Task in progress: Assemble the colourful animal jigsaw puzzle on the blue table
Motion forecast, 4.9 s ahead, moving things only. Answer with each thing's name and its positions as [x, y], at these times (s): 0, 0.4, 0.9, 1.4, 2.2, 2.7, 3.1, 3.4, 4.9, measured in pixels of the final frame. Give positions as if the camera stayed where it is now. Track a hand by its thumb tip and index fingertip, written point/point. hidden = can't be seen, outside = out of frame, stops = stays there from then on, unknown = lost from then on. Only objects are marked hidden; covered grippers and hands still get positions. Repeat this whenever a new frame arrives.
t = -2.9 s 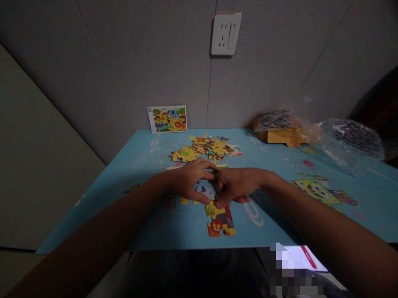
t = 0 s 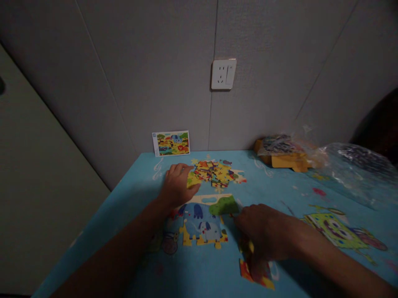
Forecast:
yellow and orange lion cub puzzle piece: [254, 265] [247, 242] hidden hidden hidden hidden hidden hidden hidden
red lion mane puzzle piece: hidden hidden [184, 176] [188, 178] [191, 177] [188, 174] [203, 181] [212, 205] [221, 261]
left hand: [199, 185]/[195, 172] [190, 178]/[184, 171] [194, 177]/[191, 162] [194, 185]/[190, 164] [190, 183]/[189, 165] [189, 175]/[188, 160] [204, 190]/[204, 167] [205, 194]/[209, 185] [212, 247]/[224, 216]
right hand: [259, 282]/[254, 251] [241, 248]/[239, 232] [226, 170]/[230, 162] [226, 169]/[225, 164] [226, 172]/[225, 168] [226, 173]/[225, 169] [212, 179]/[213, 179] [215, 202]/[224, 204] [245, 269]/[260, 258]

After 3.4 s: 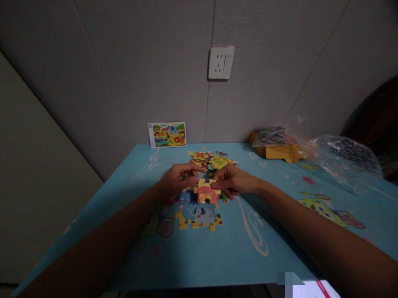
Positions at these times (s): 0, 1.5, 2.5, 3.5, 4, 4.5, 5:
red lion mane puzzle piece: [207, 192] [214, 241] stops
left hand: [200, 181]/[205, 174] [207, 230]/[219, 202] [196, 178]/[203, 175] [190, 179]/[202, 158] [182, 174]/[196, 159] [174, 174]/[184, 168] [179, 178]/[196, 161]
right hand: [210, 188]/[219, 191] [236, 246]/[251, 237] [222, 175]/[237, 171] [220, 161]/[220, 160] [214, 165]/[214, 158] [219, 165]/[219, 166] [220, 168]/[219, 158]

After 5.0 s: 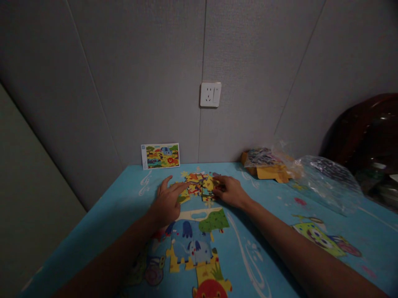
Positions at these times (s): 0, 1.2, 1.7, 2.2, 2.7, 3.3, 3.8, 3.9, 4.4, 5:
left hand: [172, 204]/[190, 184] [169, 205]/[185, 178] [170, 211]/[191, 180] [174, 211]/[195, 181] [170, 204]/[183, 180] [170, 207]/[185, 181] [177, 212]/[200, 188] [177, 211]/[199, 185] [170, 204]/[181, 182] [170, 204]/[180, 185]
right hand: [215, 190]/[213, 179] [210, 192]/[211, 184] [212, 189]/[213, 176] [212, 186]/[213, 175] [219, 187]/[214, 176] [213, 194]/[211, 184] [208, 190]/[202, 186] [208, 190]/[202, 187] [222, 188]/[217, 178] [219, 189]/[218, 181]

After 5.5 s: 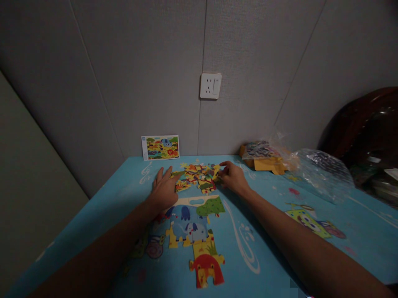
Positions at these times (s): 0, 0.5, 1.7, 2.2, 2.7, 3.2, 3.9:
left hand: [170, 194]/[180, 173] [174, 196]/[194, 172] [202, 227]/[209, 224] [205, 229]/[207, 234] stops
right hand: [220, 173]/[219, 168] [209, 176]/[207, 174] [217, 223]/[218, 217] [218, 222]/[221, 215] [217, 221]/[222, 213] [217, 223]/[221, 213] [220, 217]/[226, 208]

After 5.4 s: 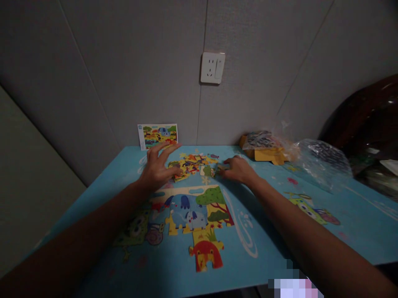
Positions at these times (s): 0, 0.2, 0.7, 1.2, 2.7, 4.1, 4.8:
cream and green treetop puzzle piece: [209, 172] [209, 171] [199, 180] [197, 181] [196, 175] [193, 179] [191, 174]
left hand: [179, 168]/[177, 171] [186, 178]/[183, 180] [194, 186]/[190, 187] [195, 191]/[192, 194] [179, 173]/[181, 180] [185, 173]/[196, 167] [181, 171]/[188, 172]
right hand: [222, 171]/[224, 165] [220, 176]/[225, 169] [200, 178]/[202, 162] [195, 185]/[195, 168] [211, 175]/[212, 168] [199, 186]/[197, 175] [216, 163]/[213, 157]

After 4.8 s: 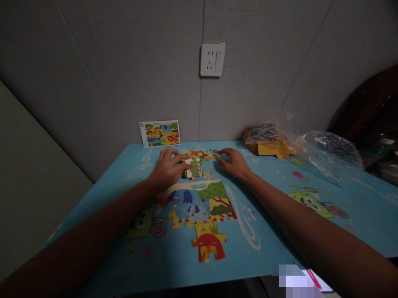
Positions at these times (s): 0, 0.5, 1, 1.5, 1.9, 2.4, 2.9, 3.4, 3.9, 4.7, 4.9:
cream and green treetop puzzle piece: [193, 169] [200, 168] [216, 162] [213, 165] hidden hidden hidden hidden hidden hidden hidden
pale blue and green puzzle piece: hidden hidden hidden hidden hidden hidden hidden [183, 165] [194, 170] stops
left hand: [183, 167]/[190, 167] [187, 167]/[194, 165] [186, 170]/[182, 160] [185, 170]/[184, 164] [182, 168]/[183, 165] [188, 166]/[190, 166] [183, 169]/[183, 165] [185, 170]/[184, 157] [193, 178]/[195, 159] stops
right hand: [218, 158]/[216, 153] [205, 165]/[205, 160] [222, 161]/[220, 159] [216, 163]/[214, 157] [209, 164]/[205, 158] [205, 169]/[197, 155] [217, 161]/[216, 162] [215, 162]/[214, 163] [199, 179]/[194, 158] [200, 181]/[196, 161] [199, 181]/[197, 161]

